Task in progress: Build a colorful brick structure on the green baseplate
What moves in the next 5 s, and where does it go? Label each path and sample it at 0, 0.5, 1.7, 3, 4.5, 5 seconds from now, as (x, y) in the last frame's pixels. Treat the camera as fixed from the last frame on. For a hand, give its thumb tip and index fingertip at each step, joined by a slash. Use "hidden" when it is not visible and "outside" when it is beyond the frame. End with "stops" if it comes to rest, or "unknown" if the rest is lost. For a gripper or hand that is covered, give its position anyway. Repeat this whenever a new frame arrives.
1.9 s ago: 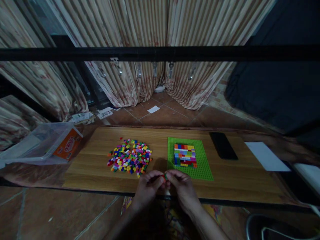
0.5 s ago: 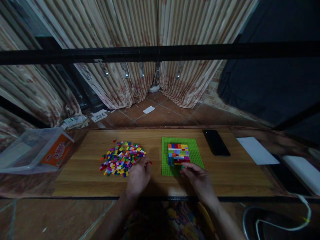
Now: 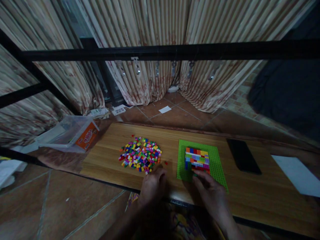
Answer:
small green brick: (194, 174) (204, 172) (194, 167) hidden (182, 169) (165, 164)
left hand: (164, 175)/(168, 176) (145, 160)/(148, 158) (138, 152)/(140, 148) (179, 168)/(181, 165) (182, 173)/(182, 169) (164, 163)/(165, 162)
right hand: (194, 177)/(194, 173) (202, 174)/(203, 170) (192, 169)/(194, 165) (201, 159)/(199, 159) (184, 166)/(183, 168) (170, 161)/(169, 162)

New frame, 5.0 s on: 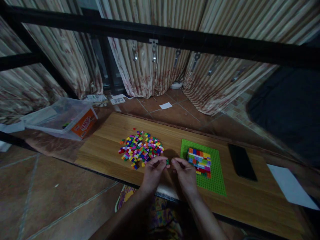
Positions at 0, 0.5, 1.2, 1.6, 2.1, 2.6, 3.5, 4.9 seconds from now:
small blue brick: hidden hidden hidden hidden hidden (151, 165) (151, 155) (186, 177)
left hand: (168, 161)/(168, 160) (160, 162)/(159, 159) (142, 151)/(146, 150) (130, 153)/(140, 149) (133, 160)/(139, 163) (151, 162)/(152, 160) (151, 154)/(150, 152) (187, 173)/(185, 175)
right hand: (173, 160)/(171, 160) (162, 160)/(159, 163) (160, 156)/(160, 154) (140, 164)/(136, 161) (142, 161)/(139, 160) (163, 164)/(161, 160) (202, 162)/(198, 161) (189, 179)/(182, 173)

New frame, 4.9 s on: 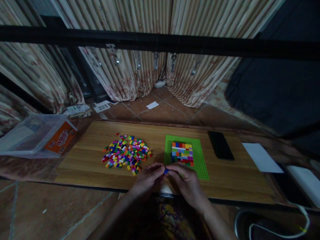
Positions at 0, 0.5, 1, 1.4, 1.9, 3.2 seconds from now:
small blue brick: (166, 171) (188, 155) hidden hidden hidden hidden
left hand: (166, 168)/(166, 170) (171, 168)/(169, 170) (169, 169)/(167, 170) (169, 165)/(169, 168) (163, 156)/(176, 162) (172, 168)/(170, 168)
right hand: (169, 173)/(162, 168) (190, 155)/(189, 155) (187, 153)/(188, 151) (185, 152)/(188, 151) (175, 174)/(172, 170) (183, 152)/(187, 153)

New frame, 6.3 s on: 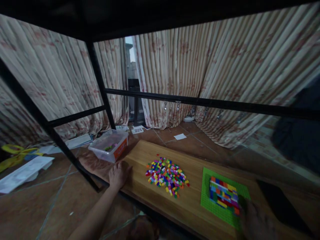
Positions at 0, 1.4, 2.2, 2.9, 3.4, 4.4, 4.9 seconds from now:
left hand: (130, 166)/(123, 162) (181, 162)/(180, 159) (189, 167)/(188, 165) (187, 166)/(188, 164) (187, 165)/(187, 164) (186, 168)/(189, 166) (185, 165)/(187, 164)
right hand: (244, 208)/(245, 201) (199, 175)/(194, 172) (229, 190)/(222, 181) (227, 191)/(223, 190) (232, 187)/(231, 188) (224, 187)/(227, 190) (230, 184)/(232, 189)

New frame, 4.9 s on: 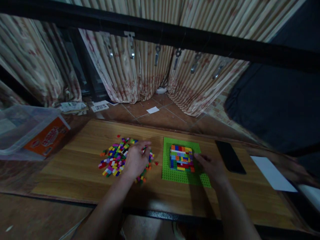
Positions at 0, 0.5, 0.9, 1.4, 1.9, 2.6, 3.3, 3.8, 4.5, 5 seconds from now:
small red brick: (157, 163) (156, 165) (172, 162) (191, 159) (187, 159) hidden hidden hidden hidden hidden
left hand: (149, 147)/(152, 144) (141, 144)/(144, 141) (141, 144)/(144, 141) (144, 144)/(145, 141) (144, 144)/(145, 141) (144, 144)/(146, 141) (143, 145)/(146, 142) (143, 144)/(145, 141) (129, 142)/(132, 140) (144, 152)/(147, 148)
right hand: (195, 155)/(196, 158) (160, 167)/(155, 166) (158, 166)/(154, 168) (194, 161)/(191, 159) (190, 161)/(187, 161) (192, 162)/(186, 163) (190, 159)/(188, 159) (187, 157)/(190, 161) (180, 153)/(180, 153) (154, 157)/(147, 147)

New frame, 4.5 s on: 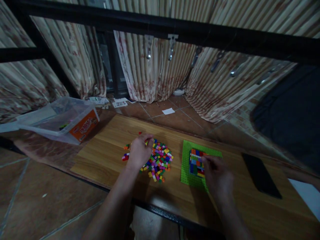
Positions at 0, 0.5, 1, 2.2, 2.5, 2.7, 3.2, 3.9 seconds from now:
small yellow brick: hidden hidden (168, 156) (178, 156) (176, 151) (175, 151) (182, 155) (215, 165)
left hand: (153, 139)/(155, 137) (165, 150)/(167, 147) (165, 157)/(169, 157) (181, 154)/(179, 156) (178, 153)/(177, 150) (177, 152)/(176, 148) (185, 157)/(181, 152) (182, 155)/(179, 153)
right hand: (204, 158)/(203, 158) (173, 157)/(167, 146) (171, 159)/(167, 156) (181, 155)/(178, 155) (176, 158)/(174, 158) (173, 164)/(168, 162) (182, 159)/(178, 156) (216, 168)/(213, 164)

